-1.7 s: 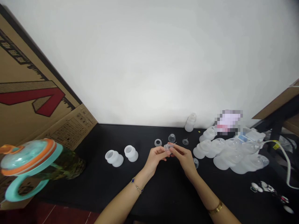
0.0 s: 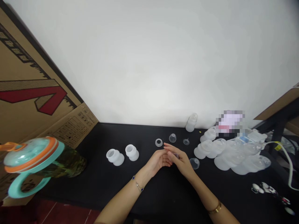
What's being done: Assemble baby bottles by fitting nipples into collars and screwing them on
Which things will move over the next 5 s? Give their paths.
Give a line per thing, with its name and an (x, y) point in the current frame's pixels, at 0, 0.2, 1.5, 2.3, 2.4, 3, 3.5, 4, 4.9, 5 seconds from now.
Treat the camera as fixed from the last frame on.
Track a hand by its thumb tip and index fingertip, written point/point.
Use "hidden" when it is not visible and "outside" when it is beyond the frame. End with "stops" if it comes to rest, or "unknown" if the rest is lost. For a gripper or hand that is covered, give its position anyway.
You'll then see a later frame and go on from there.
translucent bottle collar ring: (172, 155) (172, 156) (169, 144) (170, 143) (170, 144) (168, 145) (169, 145) (171, 145) (176, 141) (176, 141)
clear silicone nipple: hidden hidden (170, 141) (170, 143) (170, 143) (168, 145) (169, 143) (172, 142) (179, 137) (179, 137)
left hand: (169, 149)/(173, 155) (169, 150)/(173, 155) (161, 144)/(171, 144) (174, 158)/(173, 142) (178, 161)/(173, 143) (170, 152)/(172, 147) (169, 152)/(172, 149) (172, 156)/(175, 153) (147, 140)/(144, 133) (147, 141)/(144, 134)
right hand: (169, 152)/(164, 147) (172, 149)/(166, 149) (171, 150)/(167, 141) (175, 143)/(169, 148) (175, 144)/(168, 149) (174, 146)/(166, 152) (172, 147)/(168, 148) (172, 150)/(174, 141) (178, 144)/(178, 140) (178, 143)/(178, 139)

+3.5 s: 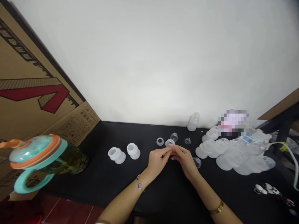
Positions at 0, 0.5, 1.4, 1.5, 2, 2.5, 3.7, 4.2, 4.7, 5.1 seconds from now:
translucent bottle collar ring: (170, 144) (172, 144) (177, 140) (178, 140) (178, 140) (177, 140) (177, 141) (181, 140) (183, 140) (175, 139)
clear silicone nipple: (171, 142) (174, 141) (180, 136) (181, 136) (181, 136) (180, 136) (180, 137) (183, 136) (184, 135) (176, 136)
frosted baby bottle body: (134, 151) (134, 151) (134, 151) (134, 151) (134, 149) (156, 145) (167, 148) (163, 141) (160, 139) (164, 142)
left hand: (171, 152)/(173, 148) (173, 156)/(177, 152) (149, 139)/(145, 132) (149, 140)/(146, 133) (146, 142)/(147, 133) (162, 149)/(172, 146) (169, 155)/(165, 138) (160, 139)/(165, 137) (155, 137)/(160, 135) (162, 141)/(164, 138)
right hand: (174, 146)/(169, 147) (173, 149)/(175, 141) (180, 143)/(179, 139) (180, 143)/(179, 139) (181, 143)/(179, 139) (181, 142)/(179, 140) (181, 143)/(179, 140) (185, 141)/(181, 140) (187, 142)/(184, 139) (175, 146)/(173, 142)

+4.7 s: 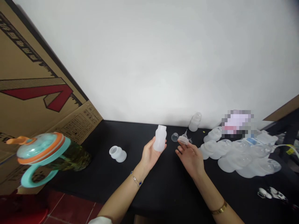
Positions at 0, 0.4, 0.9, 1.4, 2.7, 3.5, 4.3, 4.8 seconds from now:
translucent bottle collar ring: (183, 141) (176, 139) (167, 137) hidden (183, 140) (180, 142) (179, 142) (188, 138)
clear silicone nipple: (185, 136) (177, 136) (167, 137) hidden (185, 136) (180, 137) (180, 136) (191, 134)
frosted baby bottle body: (160, 139) (164, 142) (160, 139) (169, 145) (159, 140) (164, 141) (168, 144) (173, 152)
left hand: (155, 137)/(160, 135) (162, 141)/(165, 138) (158, 138)/(161, 135) (170, 144)/(173, 138) (156, 139)/(161, 133) (163, 141)/(164, 136) (169, 144)/(171, 140) (175, 154)/(175, 148)
right hand: (188, 142)/(184, 140) (176, 146)/(174, 142) (174, 148)/(173, 144) (175, 148)/(172, 145) (184, 141)/(185, 139) (182, 142)/(181, 142) (183, 140)/(179, 143) (191, 139)/(187, 135)

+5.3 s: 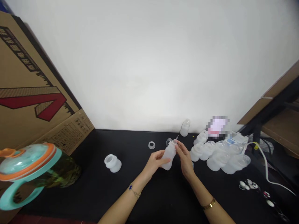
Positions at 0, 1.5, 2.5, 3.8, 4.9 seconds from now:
translucent bottle collar ring: (174, 144) (177, 146) (167, 141) (174, 144) (177, 147)
clear silicone nipple: (176, 139) (179, 142) (168, 136) (176, 140) (179, 143)
right hand: (176, 146)/(175, 141) (182, 143)/(177, 141) (185, 142)/(175, 140) (182, 142)/(174, 140) (180, 143)/(178, 145)

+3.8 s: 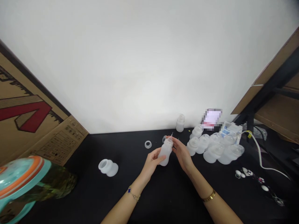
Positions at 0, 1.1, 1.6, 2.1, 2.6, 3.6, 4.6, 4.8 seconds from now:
translucent bottle collar ring: (169, 142) (172, 144) (173, 145) (173, 146) (174, 146) (174, 148) stops
clear silicone nipple: (171, 137) (174, 139) (175, 140) (175, 142) (176, 143) (176, 144) stops
frosted baby bottle body: (165, 154) (167, 157) (167, 158) (168, 158) (169, 159) (169, 160) (170, 164) (170, 164)
left hand: (167, 155)/(166, 148) (170, 159)/(169, 150) (170, 159)/(170, 151) (170, 160)/(170, 151) (171, 160)/(171, 152) (171, 162)/(171, 154) (173, 167)/(173, 160) (173, 168)/(173, 160)
right hand: (176, 139)/(169, 137) (174, 140)/(173, 141) (174, 140)/(175, 143) (178, 138)/(173, 137) (177, 139)/(175, 138) (177, 139)/(175, 138) (175, 141)/(175, 142) (175, 141)/(175, 142)

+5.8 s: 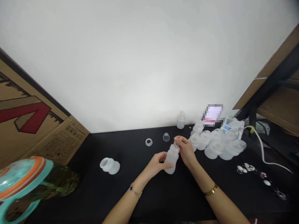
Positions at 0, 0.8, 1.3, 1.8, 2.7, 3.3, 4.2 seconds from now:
right hand: (175, 138)/(178, 144) (175, 138)/(179, 144) (175, 137)/(169, 142) (174, 138)/(170, 141) (173, 139)/(172, 142) (172, 140)/(172, 143) (176, 141)/(169, 149)

